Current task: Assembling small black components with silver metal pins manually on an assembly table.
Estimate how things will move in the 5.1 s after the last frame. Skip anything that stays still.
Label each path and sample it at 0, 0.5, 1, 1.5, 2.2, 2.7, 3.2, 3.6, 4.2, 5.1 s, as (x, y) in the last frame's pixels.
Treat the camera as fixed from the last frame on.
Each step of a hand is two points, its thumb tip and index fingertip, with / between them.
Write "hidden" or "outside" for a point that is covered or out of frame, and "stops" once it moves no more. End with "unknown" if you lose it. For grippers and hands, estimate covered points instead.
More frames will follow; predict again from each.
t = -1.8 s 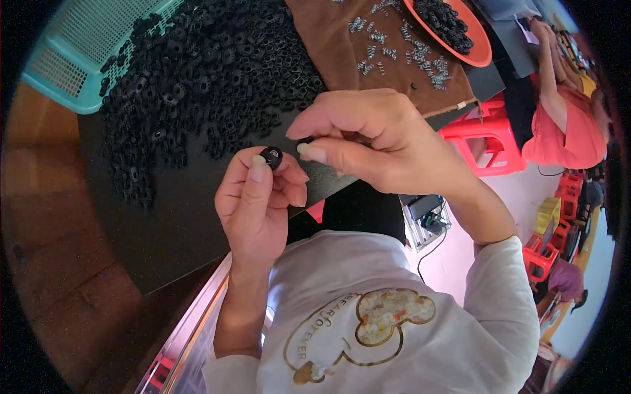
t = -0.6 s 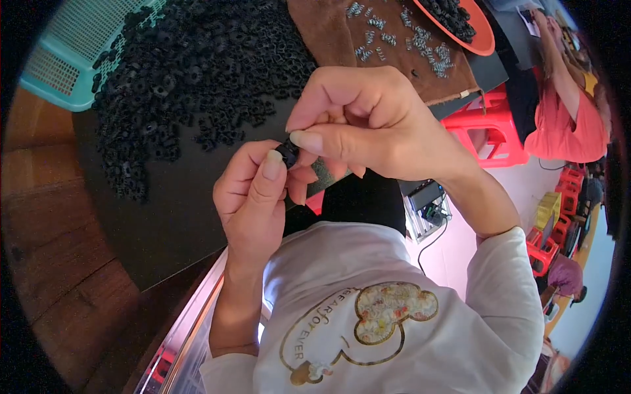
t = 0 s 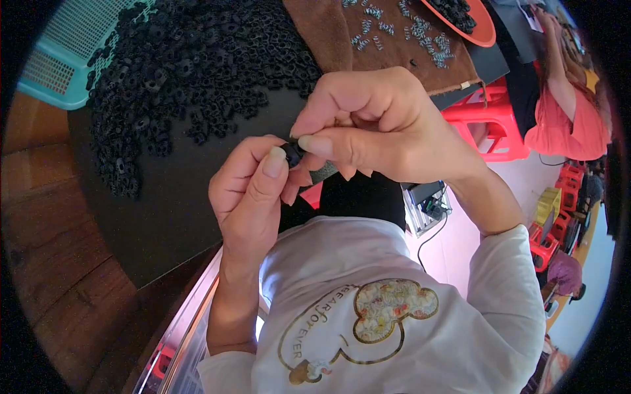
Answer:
black oval plastic housing: (291, 155) (299, 168) (294, 168) (286, 148) (309, 166) (307, 156) hidden hidden hidden hidden
small black plastic insert: (298, 147) (307, 161) (301, 161) (295, 135) hidden hidden hidden hidden hidden hidden
left hand: (270, 153)/(292, 152) (286, 163)/(304, 168) (284, 160)/(301, 164) (270, 155)/(292, 146) (294, 167)/(317, 162) (292, 160)/(311, 157) (291, 164)/(302, 163) (290, 164)/(318, 176) (301, 168)/(321, 179) (315, 174)/(322, 187)
right hand: (321, 148)/(318, 148) (319, 160)/(317, 158) (316, 166)/(313, 167) (311, 147)/(309, 136) (322, 170)/(313, 132) (316, 167)/(326, 144) (322, 181)/(340, 164) (461, 10)/outside (378, 28)/outside (209, 97)/(202, 88)

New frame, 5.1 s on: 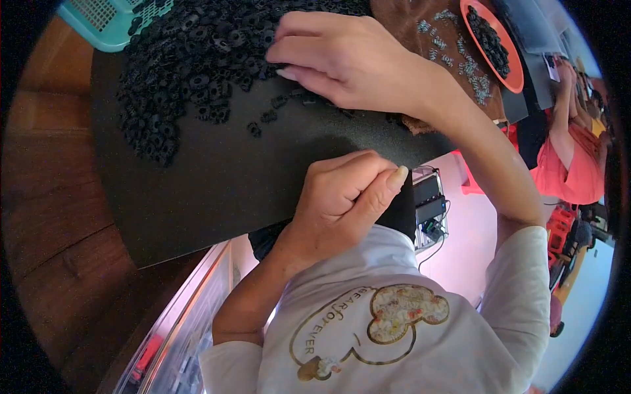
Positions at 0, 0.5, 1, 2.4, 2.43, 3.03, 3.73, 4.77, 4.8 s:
black oval plastic housing: hidden hidden hidden (383, 151) (386, 151) (373, 157) (376, 160) (366, 151) (366, 152)
left hand: (396, 175)/(391, 189) (399, 177)/(392, 191) (361, 153)/(379, 151) (371, 162)/(366, 135) (372, 161)/(370, 139) (365, 155)/(371, 153) (368, 158)/(374, 156) (347, 142)/(369, 145) (347, 143)/(369, 146)
right hand: (296, 76)/(290, 64) (270, 88)/(255, 77) (344, 89)/(328, 32) (400, 159)/(397, 146) (401, 160)/(399, 147) (471, 84)/(469, 68) (469, 81)/(467, 62) (390, 137)/(386, 105) (390, 138)/(386, 107)

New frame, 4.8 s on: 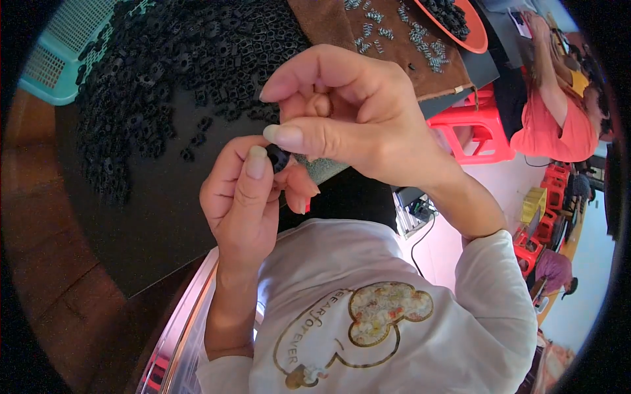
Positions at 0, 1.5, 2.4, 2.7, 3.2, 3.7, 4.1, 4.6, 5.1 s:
black oval plastic housing: (276, 157) (206, 179) (219, 175) (226, 172) (240, 154) (244, 151) (261, 155) (269, 160) (277, 167)
small silver spring: hidden (209, 177) (221, 175) (229, 173) (242, 155) (244, 153) hidden hidden hidden
small black plastic insert: hidden hidden (264, 109) (266, 113) (268, 125) (284, 130) (274, 147) (276, 154) (280, 163)
left hand: (249, 153)/(282, 149) (176, 182)/(211, 174) (192, 179)/(219, 167) (196, 174)/(227, 163) (209, 157)/(247, 153) (215, 156)/(252, 147) (232, 154)/(263, 147) (247, 153)/(271, 155) (257, 170)/(275, 156)
right hand: (282, 140)/(278, 104) (300, 133)/(297, 120) (283, 123)/(285, 109) (277, 122)/(278, 115) (276, 123)/(264, 121) (291, 131)/(284, 116) (286, 149)/(281, 139) (289, 159)/(294, 154) (296, 170)/(299, 169)

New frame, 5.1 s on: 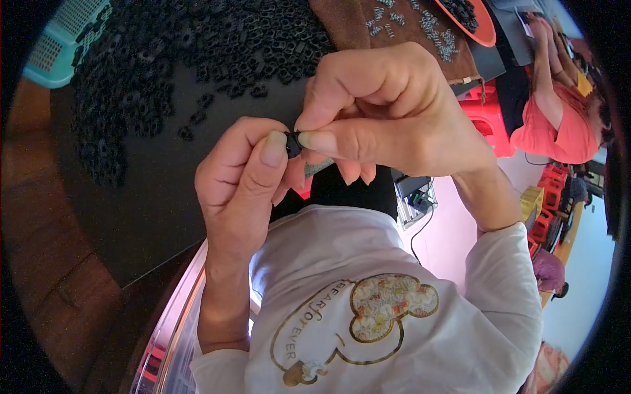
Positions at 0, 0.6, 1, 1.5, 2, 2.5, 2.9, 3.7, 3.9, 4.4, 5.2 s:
black oval plastic housing: (290, 145) (296, 147) (302, 147) (297, 149) (301, 151) (296, 145) (283, 127) (309, 135) (307, 135) (306, 137) (310, 149)
small black plastic insert: (297, 139) (306, 139) (310, 141) (308, 143) (309, 146) (299, 130) (291, 117) hidden hidden hidden hidden
left hand: (270, 147)/(287, 134) (277, 151)/(289, 136) (288, 146)/(299, 134) (280, 145)/(291, 135) (289, 148)/(296, 138) (278, 145)/(292, 132) (265, 123)/(290, 126) (295, 133)/(313, 139) (298, 138)/(312, 139) (298, 151)/(307, 131) (300, 158)/(316, 149)
right hand: (314, 147)/(316, 146) (320, 148)/(321, 137) (327, 143)/(307, 111) (331, 138)/(309, 108) (341, 143)/(303, 115) (329, 140)/(295, 109) (303, 120)/(310, 121) (312, 147)/(321, 112) (315, 148)/(335, 128) (315, 144)/(323, 116) (318, 158)/(329, 134)

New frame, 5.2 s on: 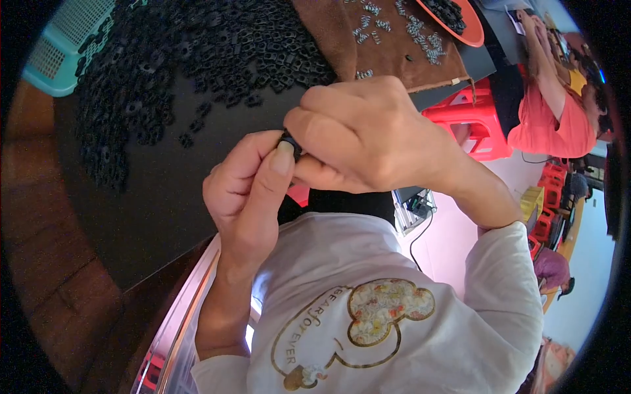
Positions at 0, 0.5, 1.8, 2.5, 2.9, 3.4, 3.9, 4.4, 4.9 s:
black oval plastic housing: (291, 146) (290, 155) hidden outside hidden hidden hidden hidden hidden
left hand: (280, 154)/(297, 146) (280, 158)/(299, 155) (263, 143)/(276, 134) (269, 136)/(297, 147) (269, 139)/(295, 148) (291, 142)/(304, 145) (295, 144)/(307, 151) stops
right hand: (301, 156)/(309, 129) (326, 160)/(319, 120) (297, 161)/(318, 134) (419, 9)/outside outside (272, 68)/(265, 43) (181, 74)/(189, 59) (187, 55)/(177, 52) (187, 80)/(185, 69)

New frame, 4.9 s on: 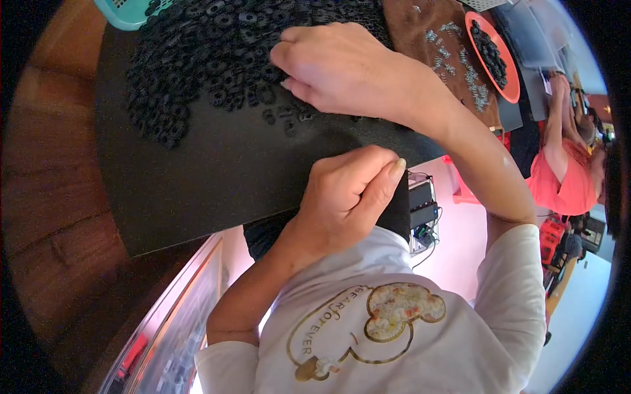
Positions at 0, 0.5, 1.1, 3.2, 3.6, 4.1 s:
black oval plastic housing: hidden (323, 73) (369, 146) (366, 150) (364, 148) (376, 151)
left hand: (397, 168)/(394, 172) (389, 161)/(391, 170) (337, 126)/(360, 128) (345, 137)/(363, 145) (345, 132)/(367, 138) (355, 135)/(377, 156)
right hand: (298, 79)/(296, 67) (328, 92)/(331, 67) (394, 161)/(389, 137) (406, 136)/(404, 130) (390, 154)/(388, 140) (382, 167)/(379, 142)

